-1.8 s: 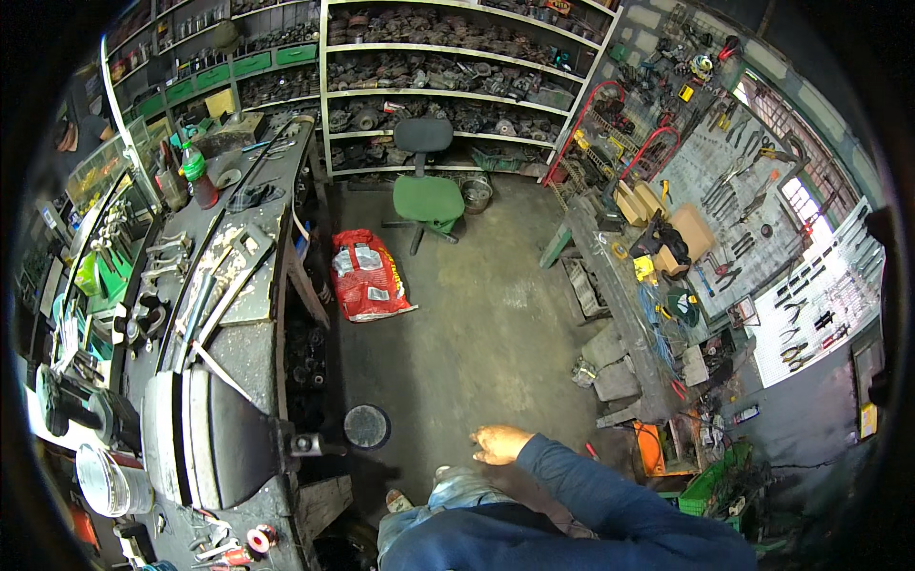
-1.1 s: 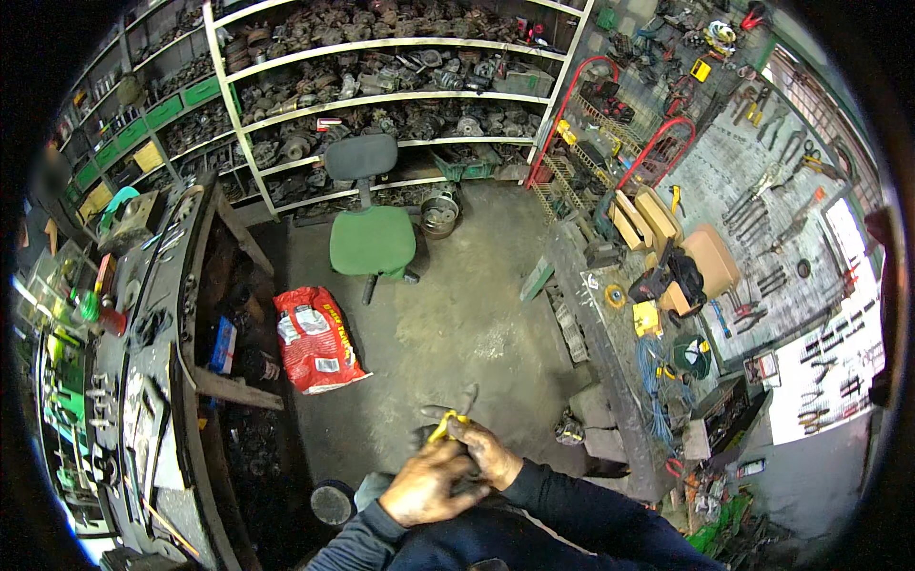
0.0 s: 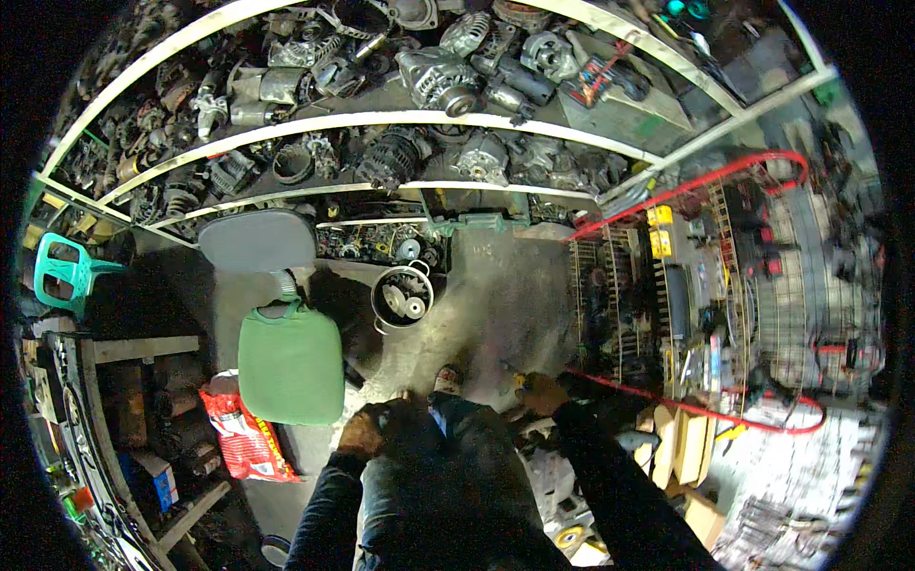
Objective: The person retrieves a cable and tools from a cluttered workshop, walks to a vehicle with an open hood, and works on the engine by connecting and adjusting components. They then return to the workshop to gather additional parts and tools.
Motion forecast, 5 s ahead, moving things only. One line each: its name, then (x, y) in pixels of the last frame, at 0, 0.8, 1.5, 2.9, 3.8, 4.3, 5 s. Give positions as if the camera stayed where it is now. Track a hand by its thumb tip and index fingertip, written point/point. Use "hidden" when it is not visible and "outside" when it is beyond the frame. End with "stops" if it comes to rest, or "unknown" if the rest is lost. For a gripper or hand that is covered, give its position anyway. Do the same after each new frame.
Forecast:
yellow-handled pliers: (518, 380) (465, 232) (477, 240) (376, 256) (385, 278) (386, 301) (359, 289)
white wire with ring terminal: hidden hidden hidden hidden (366, 259) (366, 298) (306, 322)
green plastic crate: (479, 223) (466, 217) (471, 221) (455, 211) stops
left hand: (396, 426)/(387, 409) (353, 374)/(347, 372) (381, 350)/(375, 348) (302, 344)/(282, 348) (314, 318)/(299, 313) (336, 287)/(337, 280) (291, 318)/(287, 308)
right hand: (516, 396)/(522, 389) (473, 237)/(470, 219) (482, 248)/(477, 232) (371, 265)/(376, 262) (381, 282)/(381, 275) (387, 307)/(380, 297) (352, 301)/(352, 294)

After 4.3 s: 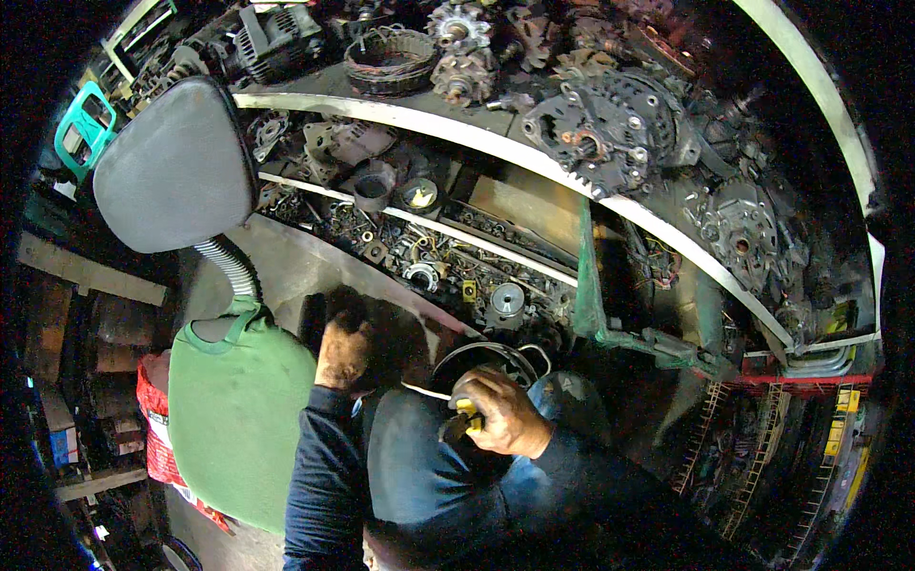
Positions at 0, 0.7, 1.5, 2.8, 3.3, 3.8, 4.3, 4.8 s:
yellow-handled pliers: (465, 414) (421, 376) (441, 368) (301, 383) (254, 379) (270, 371) stops
white wire with ring terminal: (426, 391) (278, 387) (307, 374) (287, 397) (279, 413) (267, 416) stops
left hand: (373, 330)/(382, 317) (247, 368)/(252, 337) (261, 358)/(264, 348) (215, 416)/(213, 417) (226, 405)/(213, 414) (232, 400)/(221, 405) (240, 403)/(229, 408) (241, 397)/(232, 401)
right hand: (462, 425)/(458, 403) (394, 392)/(400, 378) (421, 379)/(430, 376) (309, 398)/(300, 372) (259, 394)/(238, 351) (274, 387)/(255, 343) stops

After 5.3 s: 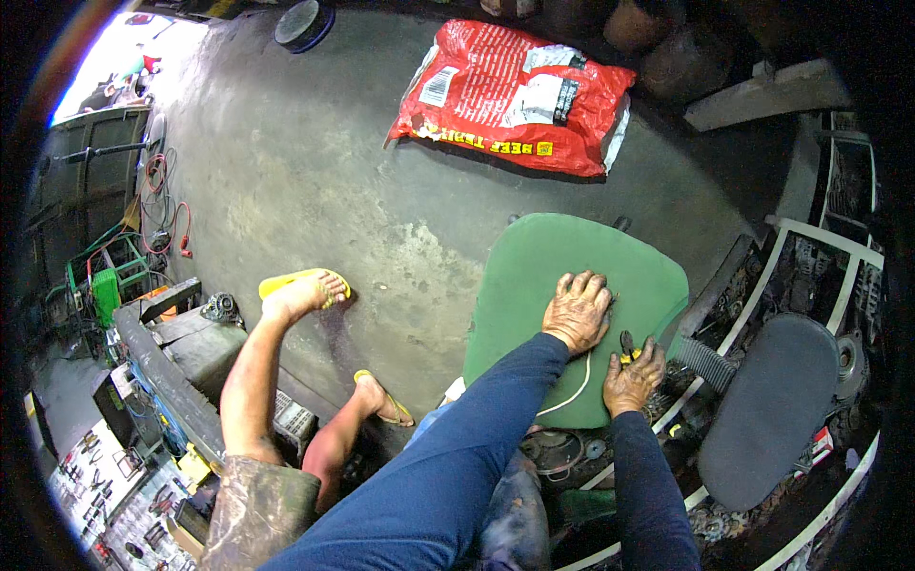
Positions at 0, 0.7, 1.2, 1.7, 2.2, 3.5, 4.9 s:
yellow-handled pliers: (628, 353) (633, 346) (640, 376) (364, 107) outside hidden hidden
white wire with ring terminal: (582, 385) (492, 312) (255, 325) (88, 217) hidden hidden (106, 63)
left hand: (608, 317)/(606, 293) (608, 295)/(602, 282) (226, 302)/(249, 279) (85, 184)/(93, 175) unknown
right hand: (613, 354)/(653, 337) (620, 350)/(656, 332) (625, 378)/(643, 364) (348, 115)/(396, 110) outside unknown

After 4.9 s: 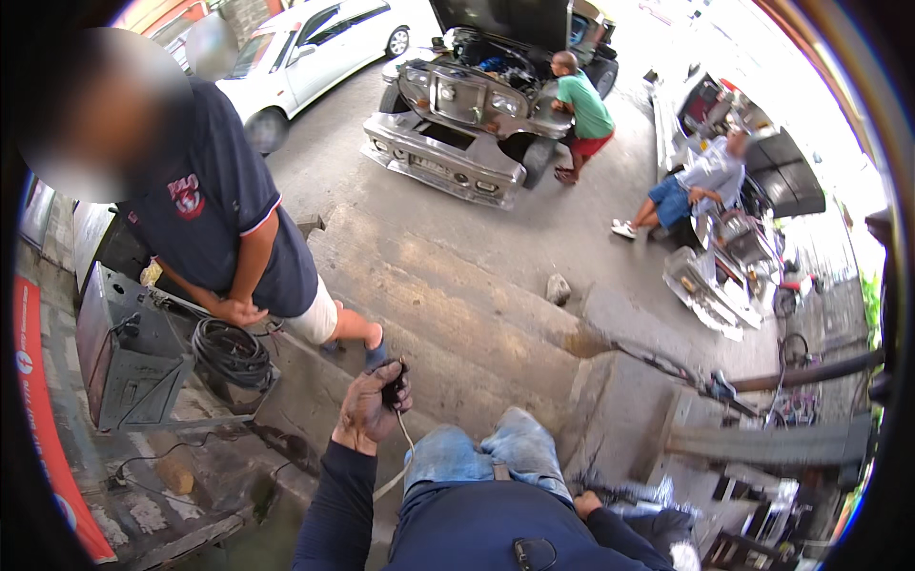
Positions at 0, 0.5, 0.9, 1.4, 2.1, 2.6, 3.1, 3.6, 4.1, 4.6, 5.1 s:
yellow-handled pliers: hidden (554, 278) (505, 243) (428, 147) (369, 108) (378, 66) (411, 58) stops
white wire with ring terminal: (407, 445) (424, 256) (384, 189) (343, 152) (310, 99) (318, 70) (360, 49) (405, 39) (420, 35) stops
dark-framed eyeglasses: (533, 554) (533, 554) (533, 554) (533, 554) (533, 554) (533, 554) (533, 554) (533, 554) (533, 554) (403, 28) (407, 32)
left hand: (390, 370)/(399, 373) (402, 213)/(408, 216) (373, 165)/(375, 166) (329, 141)/(333, 143) (310, 91)/(311, 91) (324, 65)/(325, 65) (372, 46)/(374, 47) (412, 40)/(415, 42) (430, 35)/(430, 39) (424, 38)/(424, 41) (414, 32)/(416, 35)
right hand: (570, 498)/(577, 499) (546, 271)/(547, 276) (501, 245)/(508, 251) (423, 147)/(428, 152) (367, 108)/(369, 113) (376, 69)/(383, 68) (409, 62)/(414, 61) (411, 62)/(417, 62) (415, 48)/(417, 48) (396, 26)/(398, 24) (398, 18)/(399, 18)

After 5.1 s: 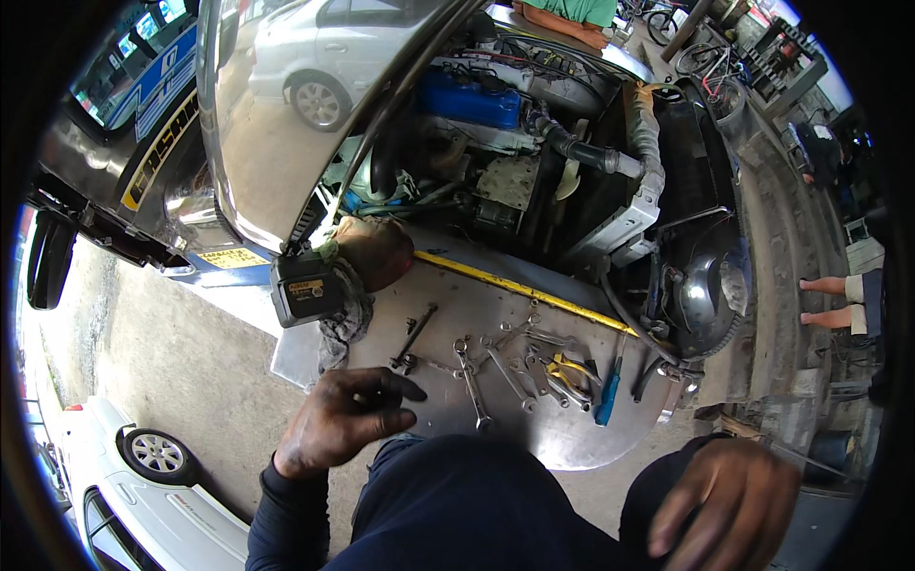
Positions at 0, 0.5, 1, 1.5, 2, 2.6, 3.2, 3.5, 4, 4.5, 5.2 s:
white wire with ring terminal: (418, 422) (434, 443) (456, 446) (467, 421) (500, 340) (570, 292) (460, 236) (452, 229) (479, 234) (497, 233) (482, 237)
dark-framed eyeglasses: (505, 486) (495, 424) (489, 427) (479, 421) (539, 517) hidden hidden hidden hidden hidden hidden
left hand: (413, 422)/(415, 400) (457, 435)/(470, 412) (459, 449)/(454, 428) (438, 455)/(447, 434) outside outside (440, 201)/(450, 192) (440, 208)/(441, 207) (456, 198)/(452, 204) (459, 204)/(458, 209) (467, 206)/(464, 210)
right hand: outside (541, 463)/(550, 396) (519, 435)/(514, 412) (559, 422)/(554, 403) (792, 516)/(797, 498) (821, 412)/(822, 374) (473, 224)/(461, 228) (456, 216)/(450, 221) (485, 227)/(474, 227) (499, 228)/(488, 225) (480, 233)/(473, 238)

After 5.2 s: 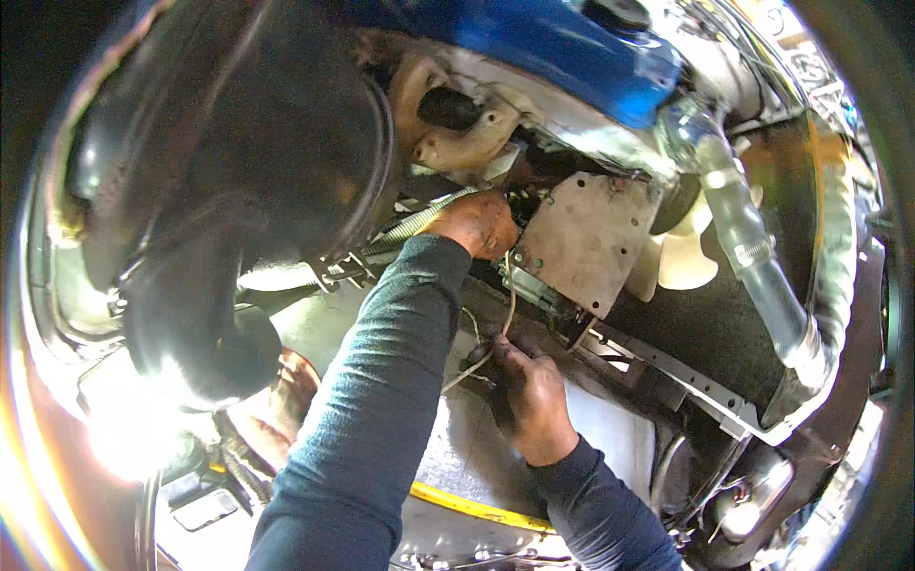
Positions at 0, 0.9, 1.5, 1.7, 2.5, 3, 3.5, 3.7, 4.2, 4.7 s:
white wire with ring terminal: (508, 321) (462, 337) (469, 308) (464, 319) (430, 381) (483, 320) (483, 332) (492, 330) (470, 338) (468, 302)
black cordless work light: (200, 500) (183, 445) (202, 492) (230, 531) (333, 365) outside (164, 8) (162, 5) hidden (124, 61)
left hand: (496, 234)/(489, 233) (203, 508)/(164, 490) (218, 549)/(200, 505) outside/(230, 543) unknown
right hand: (503, 337)/(488, 339) (464, 324)/(458, 325) (458, 315)/(452, 315) (454, 320)/(452, 321) (478, 297)/(458, 282) (468, 337)/(462, 341) (462, 364)/(453, 363) (473, 357)/(461, 357) (452, 350)/(442, 355) (446, 335)/(443, 335)

